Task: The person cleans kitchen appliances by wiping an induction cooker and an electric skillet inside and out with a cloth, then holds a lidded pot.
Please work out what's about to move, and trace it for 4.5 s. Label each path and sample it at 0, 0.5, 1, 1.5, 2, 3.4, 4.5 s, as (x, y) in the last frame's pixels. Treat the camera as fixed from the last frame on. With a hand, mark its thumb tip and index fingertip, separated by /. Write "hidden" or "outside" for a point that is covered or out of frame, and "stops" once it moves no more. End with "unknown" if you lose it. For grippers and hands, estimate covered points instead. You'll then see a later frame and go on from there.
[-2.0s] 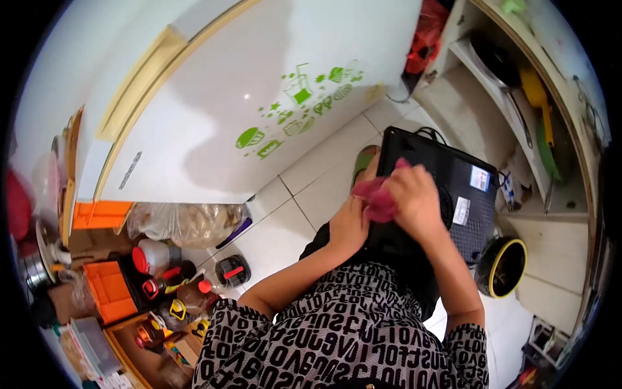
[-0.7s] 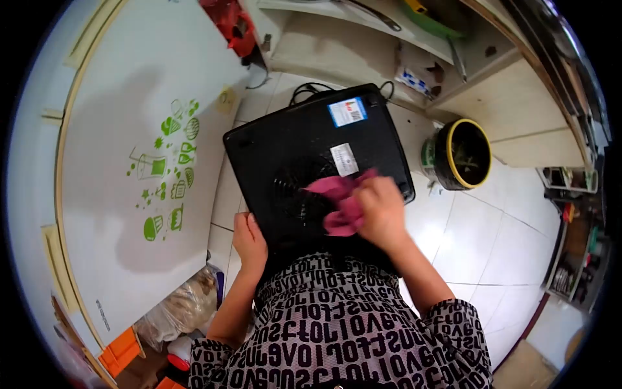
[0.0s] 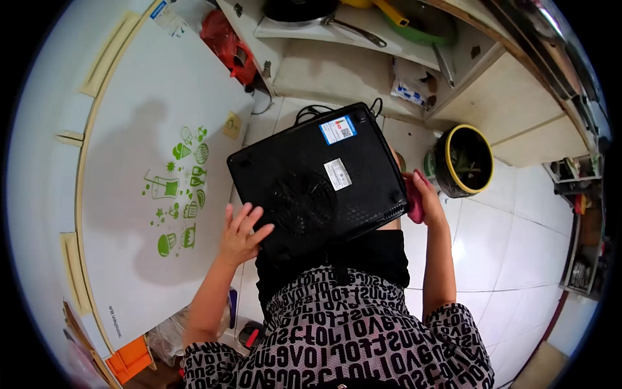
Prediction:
black induction cooker with blue ring: (317, 181) (332, 189) (313, 178) (252, 190) (251, 198) (331, 149) (319, 133)
pink cloth: (416, 197) (442, 176) (390, 133) (301, 147) (275, 119) (383, 175) (352, 90)
left hand: (255, 230)/(268, 221) (273, 230)/(281, 209) (267, 170)/(260, 162) (211, 201)/(209, 194) (203, 211)/(204, 201) (287, 116)/(292, 125) (298, 114)/(300, 98)
right hand: (416, 173)/(406, 171) (435, 155)/(424, 150) (399, 118)/(386, 109) (294, 174)/(289, 147) (277, 134)/(260, 113) (385, 163)/(390, 156) (359, 95)/(357, 83)

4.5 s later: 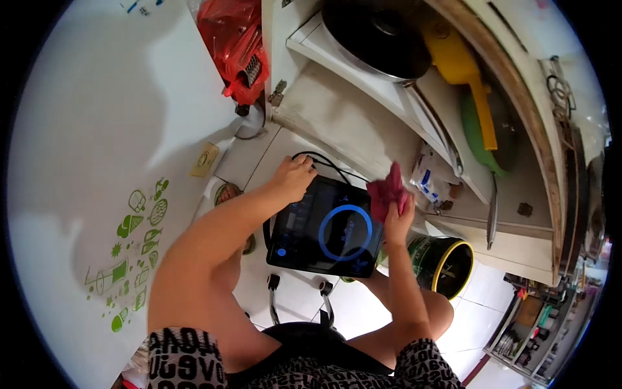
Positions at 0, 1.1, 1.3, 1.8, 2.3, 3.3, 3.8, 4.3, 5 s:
black induction cooker with blue ring: (326, 230) (317, 200) (318, 199) (310, 208) (324, 204) (313, 150) (316, 121) (322, 105) (325, 102)
pink cloth: (389, 194) (339, 130) (356, 133) (279, 78) (367, 166) (387, 147) (374, 152) (361, 149) (358, 180)
left hand: (304, 189)/(314, 166) (298, 203)/(295, 192) (302, 199)/(301, 187) (302, 203)/(300, 190) (299, 195)/(296, 189) (274, 146)/(275, 146) (282, 135)/(281, 133) (293, 120)/(290, 125) (322, 168)/(326, 155)
right hand: (394, 205)/(399, 188) (342, 139)/(336, 126) (359, 129)/(362, 123) (276, 70)/(283, 65) (379, 163)/(373, 157) (380, 129)/(378, 136) (374, 144)/(378, 147) (355, 127)/(356, 129) (356, 175)/(357, 176)

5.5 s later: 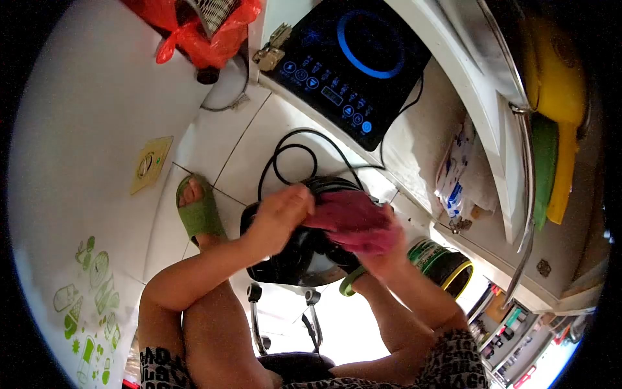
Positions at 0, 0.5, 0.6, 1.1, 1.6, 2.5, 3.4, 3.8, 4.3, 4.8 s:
pink cloth: (352, 220) (360, 202) (379, 185) (424, 79) (423, 184) (414, 135) (404, 156) (345, 238) (413, 91) (441, 122)
black induction cooker power cord: (384, 151) (393, 172) (366, 227) (392, 200) (366, 186) (401, 207) (358, 183) (384, 176) (381, 192) (373, 173)
left hand: (307, 196)/(305, 211) (322, 275)/(307, 271) (322, 282)/(306, 278) (309, 316)/(290, 307) (318, 252)/(305, 259) (343, 301)/(324, 296) (316, 241)/(301, 247) (330, 298)/(314, 294) (323, 291)/(306, 289) (294, 253)/(292, 256)
right hand: (393, 201)/(346, 195) (389, 196)/(373, 183) (402, 177)/(388, 166) (416, 72)/(412, 74) (456, 176)/(428, 161) (435, 124)/(429, 120) (434, 169)/(409, 153) (355, 242)/(348, 232) (426, 92)/(419, 77) (440, 118)/(450, 103)

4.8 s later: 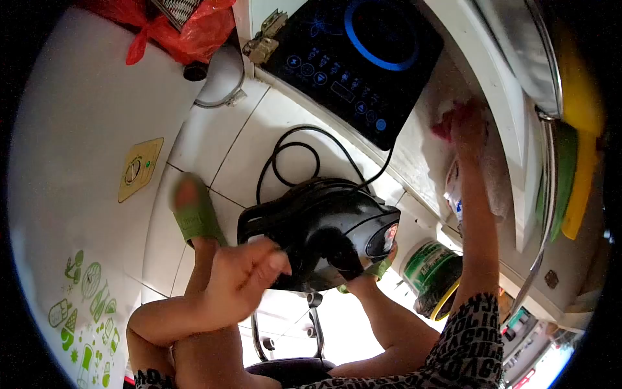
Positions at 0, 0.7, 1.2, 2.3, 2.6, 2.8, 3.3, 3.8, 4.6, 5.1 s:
pink cloth: (453, 121) (488, 170) (381, 272) (400, 260) (394, 243) (434, 249) (355, 218) (324, 207) (326, 161) (279, 229)
black lidded electric skillet: (321, 235) (321, 235) (323, 237) (325, 236) (316, 230) (314, 231) (313, 218) (324, 208) stops
black induction cooker power cord: (379, 173) (451, 128) (428, 147) stops
left hand: (288, 274)/(287, 276) (295, 223)/(289, 185) (265, 241)/(260, 200) (285, 315)/(314, 316) (280, 319)/(303, 315) (268, 312)/(291, 317) (244, 274)/(263, 291) (242, 241)/(261, 249) (245, 204)/(241, 185) (242, 206)/(240, 190)
right hand: (452, 116)/(463, 100) (488, 162)/(495, 154) (388, 258)/(382, 256) (395, 243)/(385, 238) (397, 230)/(385, 222) (450, 255)/(450, 221) (348, 253)/(341, 235) (322, 244)/(312, 227) (324, 191)/(321, 166) (276, 250)/(268, 234)

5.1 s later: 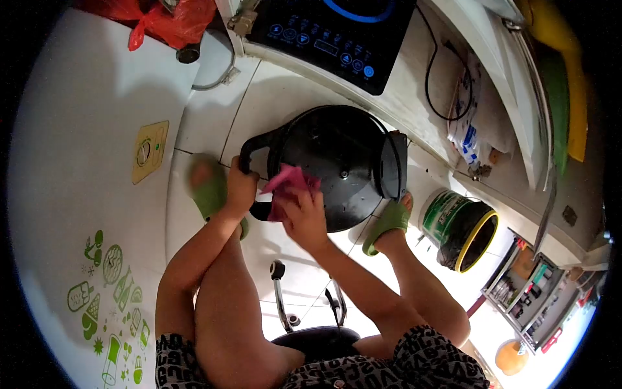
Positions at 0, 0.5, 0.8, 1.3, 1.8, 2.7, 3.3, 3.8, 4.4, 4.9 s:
pink cloth: (290, 185) (377, 174) (356, 209) (388, 152) (402, 172) (298, 129) (312, 181) (347, 212) (364, 217) (357, 220)
left hand: (253, 173)/(249, 158) (252, 176)/(248, 173) (253, 174)/(251, 166) (252, 173)/(251, 167) (250, 169)/(247, 158) (253, 166)/(248, 153) (252, 169)/(247, 155) (251, 169)/(249, 156) (255, 169)/(251, 160) (251, 172)/(248, 162)
right hand: (290, 206)/(279, 191) (358, 202)/(364, 189) (341, 231)/(344, 215) (383, 158)/(390, 147) (396, 178)/(406, 166) (272, 148)/(273, 143) (323, 202)/(313, 188) (341, 232)/(345, 214) (372, 211)/(379, 208) (367, 213)/(370, 212)

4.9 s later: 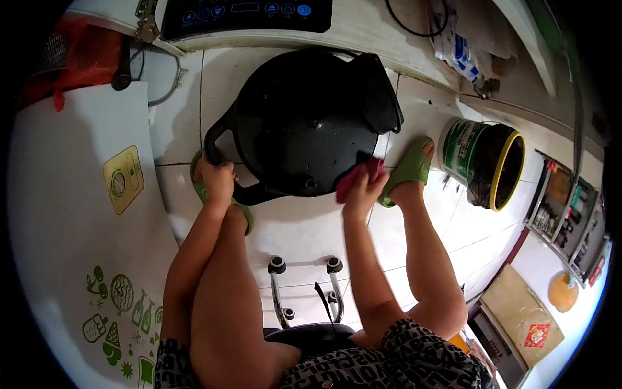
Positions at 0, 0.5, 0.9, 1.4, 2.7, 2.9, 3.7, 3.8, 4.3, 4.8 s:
pink cloth: (358, 178) (362, 178) (308, 210) (287, 83) (404, 282) (395, 296) (355, 234) (355, 263) (382, 294) (367, 262)
black lidded electric skillet: (305, 123) (304, 122) (304, 122) (307, 123) (380, 299) (364, 313) stops
left hand: (227, 162)/(222, 153) (227, 161)/(222, 153) (227, 161)/(224, 155) (224, 163)/(218, 151) (360, 320)/(370, 289) (341, 336)/(344, 313) (330, 341)/(343, 326) (332, 339)/(345, 325) (335, 341)/(347, 327) (337, 340)/(348, 324)
right hand: (366, 167)/(371, 165) (371, 167)/(374, 162) (315, 206)/(325, 198) (266, 107)/(266, 98) (409, 279)/(416, 273) (387, 304)/(397, 295) (355, 234)/(350, 229) (361, 256)/(364, 246) (388, 286)/(389, 280) (368, 264)/(375, 255)

